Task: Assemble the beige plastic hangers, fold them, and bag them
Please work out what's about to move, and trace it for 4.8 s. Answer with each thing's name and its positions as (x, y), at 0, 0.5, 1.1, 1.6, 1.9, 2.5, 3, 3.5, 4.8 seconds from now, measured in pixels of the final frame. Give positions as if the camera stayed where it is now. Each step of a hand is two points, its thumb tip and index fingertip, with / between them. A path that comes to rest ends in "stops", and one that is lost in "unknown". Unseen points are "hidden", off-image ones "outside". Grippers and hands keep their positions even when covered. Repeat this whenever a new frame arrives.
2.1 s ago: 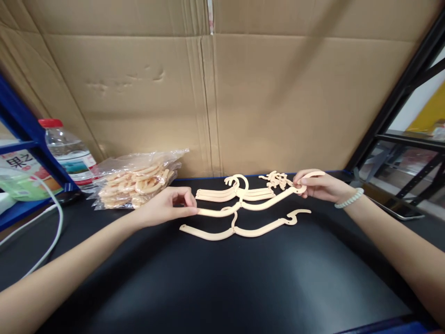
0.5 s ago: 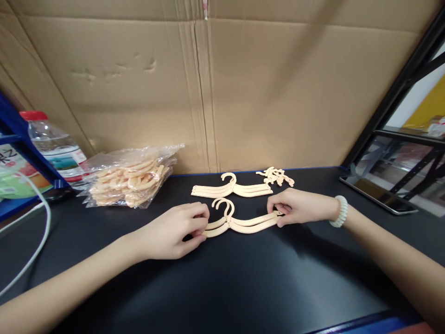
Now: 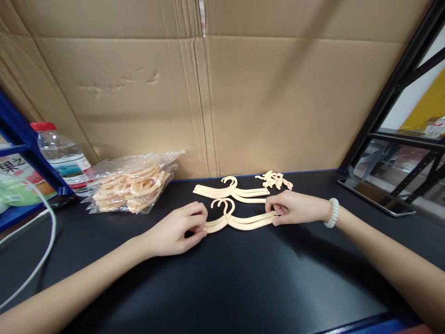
beige plastic hanger: (232, 195) (232, 195) (232, 195) (232, 195) (222, 196) (228, 190) (220, 184) (216, 173) (224, 183)
small beige hanger hook piece: hidden hidden hidden (283, 182) (282, 182) (293, 173) (281, 161) (270, 166) (269, 184)
left hand: (203, 231)/(195, 238) (197, 211)/(206, 195) (194, 201)/(200, 190) (196, 198)/(200, 193) (196, 198)/(198, 197) (196, 195)/(190, 196) (189, 193)/(184, 193) stops
right hand: (275, 222)/(272, 218) (256, 212)/(247, 199) (287, 177)/(281, 177) (282, 182)/(291, 189) (282, 180)/(290, 189) (300, 170)/(305, 174) (288, 171)/(285, 169) (272, 179)/(272, 179) (264, 192)/(270, 194)

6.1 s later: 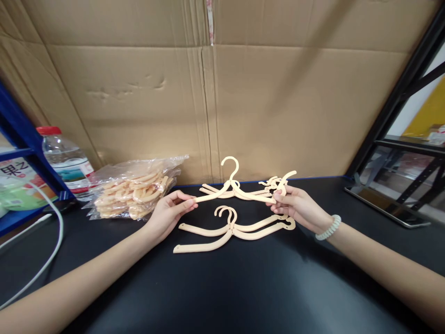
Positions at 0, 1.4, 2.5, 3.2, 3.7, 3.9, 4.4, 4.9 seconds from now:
beige plastic hanger: (232, 186) (247, 256) (232, 227) stops
small beige hanger hook piece: (283, 183) (304, 223) (303, 234) (291, 221) (293, 217) stops
left hand: (196, 202)/(189, 201) (200, 250)/(187, 246) (201, 245)/(196, 250) (203, 231)/(193, 229) (195, 209)/(194, 216) (195, 210)/(193, 217) (203, 201)/(205, 202) (218, 190)/(220, 193)
right hand: (271, 194)/(276, 199) (302, 226)/(293, 222) (295, 241)/(294, 232) (285, 215)/(289, 215) (295, 192)/(288, 191) (295, 196)/(279, 191) (287, 196)/(278, 196) (288, 194)/(282, 198)

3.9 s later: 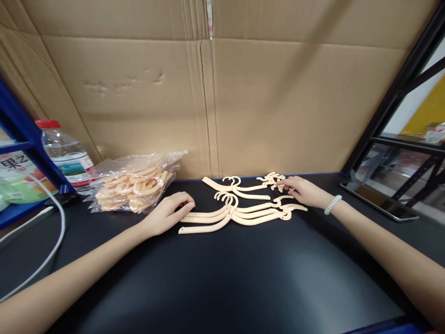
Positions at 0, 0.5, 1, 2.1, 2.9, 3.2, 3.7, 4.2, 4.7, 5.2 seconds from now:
beige plastic hanger: (232, 191) (232, 191) (236, 189) (224, 172) (221, 187) (221, 188) (225, 191) (228, 194) (227, 190) (223, 186)
small beige hanger hook piece: (282, 185) (277, 185) (279, 183) (296, 170) (281, 167) (286, 175) (281, 183) (278, 182) (278, 180) (282, 176)
left hand: (194, 203)/(192, 210) (202, 195)/(204, 196) (216, 185)/(218, 187) (206, 193)/(207, 191) (205, 204)/(206, 202) stops
right hand: (291, 191)/(275, 187) (284, 191)/(275, 191) (285, 189)/(278, 193) (302, 159)/(297, 159) (274, 184)/(275, 183) (275, 188)/(277, 187) (274, 194)/(275, 197) (270, 198)/(277, 198) (267, 198)/(274, 194) (268, 192)/(273, 190)

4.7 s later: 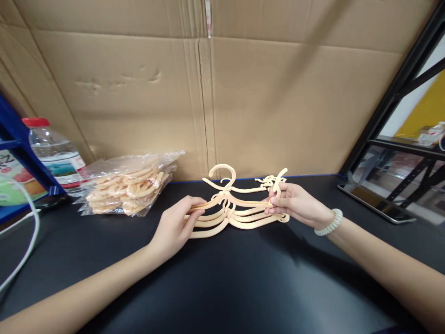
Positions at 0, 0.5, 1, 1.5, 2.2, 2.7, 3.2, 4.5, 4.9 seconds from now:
beige plastic hanger: (228, 210) (228, 210) (228, 210) (228, 210) (228, 210) (225, 202) stops
beige plastic hanger: (228, 215) (228, 215) (228, 215) (228, 215) (228, 215) (225, 207) stops
beige plastic hanger: (229, 221) (229, 221) (229, 221) (229, 221) (229, 221) (225, 211) stops
beige plastic hanger: (225, 193) (221, 189) (215, 186) (225, 221) (226, 224) (224, 214) stops
small beige hanger hook piece: (277, 183) (281, 179) (283, 181) (285, 210) (283, 216) (277, 213) (280, 219) (279, 211) (279, 211)
left hand: (200, 210)/(204, 206) (200, 210)/(203, 207) (198, 206)/(198, 204) (197, 228)/(189, 234) (200, 234)/(196, 242) (200, 222)/(196, 226) (199, 221)/(200, 225) (201, 222)/(205, 223) (201, 223)/(205, 222)
right hand: (266, 201)/(273, 197) (267, 195)/(272, 193) (279, 180)/(274, 182) (286, 206)/(282, 203) (281, 218)/(282, 216) (275, 210)/(279, 210) (267, 209)/(267, 212) stops

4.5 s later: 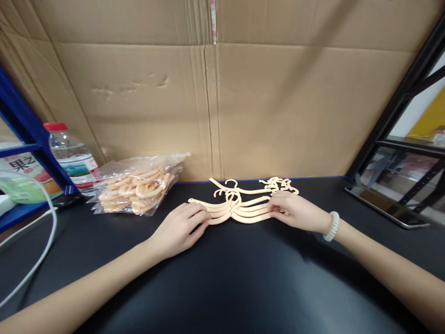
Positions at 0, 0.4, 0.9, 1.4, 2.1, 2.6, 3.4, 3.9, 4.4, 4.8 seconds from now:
beige plastic hanger: (234, 189) (234, 189) (234, 189) (234, 189) (234, 189) (236, 189) (242, 163) (234, 202) (224, 195) (226, 198)
small beige hanger hook piece: hidden hidden hidden hidden (291, 185) (292, 181) (308, 159) (277, 174) (286, 180) (279, 186)
left hand: (206, 222)/(210, 223) (206, 222)/(210, 222) (206, 222)/(211, 222) (205, 222)/(211, 222) (206, 214)/(212, 211) (220, 184)/(224, 182) (218, 179)/(219, 177) (207, 214)/(213, 210) (203, 210)/(207, 206) (204, 211)/(208, 206)
right hand: (272, 211)/(272, 216) (273, 211)/(272, 216) (273, 210)/(273, 215) (284, 193)/(282, 196) (301, 192)/(293, 193) (298, 184)/(295, 187) (314, 159)/(307, 162) (274, 190)/(275, 183) (274, 191)/(275, 196) (272, 198)/(277, 203)

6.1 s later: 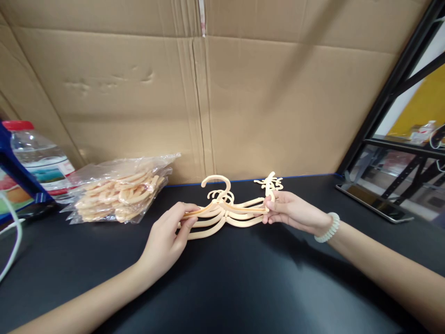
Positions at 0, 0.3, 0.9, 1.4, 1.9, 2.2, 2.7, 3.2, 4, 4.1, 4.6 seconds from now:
beige plastic hanger: (221, 202) (215, 199) (216, 200) (221, 203) (222, 202) (222, 203) (216, 192) (213, 193) (226, 225) (224, 223) (223, 217)
small beige hanger hook piece: (269, 187) (269, 185) (277, 187) (271, 192) (271, 192) (271, 190) (274, 184) (282, 180) (279, 193) (279, 198) (286, 224)
left hand: (195, 217)/(199, 212) (195, 216)/(200, 212) (194, 216)/(198, 211) (195, 217)/(200, 213) (195, 217)/(200, 213) (195, 217)/(200, 213) (196, 217)/(200, 211) (192, 219)/(194, 213) (197, 236)/(196, 241) (196, 234)/(195, 240) (196, 231)/(195, 236)
right hand: (263, 202)/(270, 207) (263, 205)/(267, 205) (269, 200)/(273, 205) (265, 206)/(265, 211) (264, 204)/(269, 210) (262, 204)/(270, 209) (263, 199)/(267, 201) (278, 183)/(275, 184) (277, 198)/(277, 193) (278, 203)/(277, 194) (282, 218)/(282, 214)

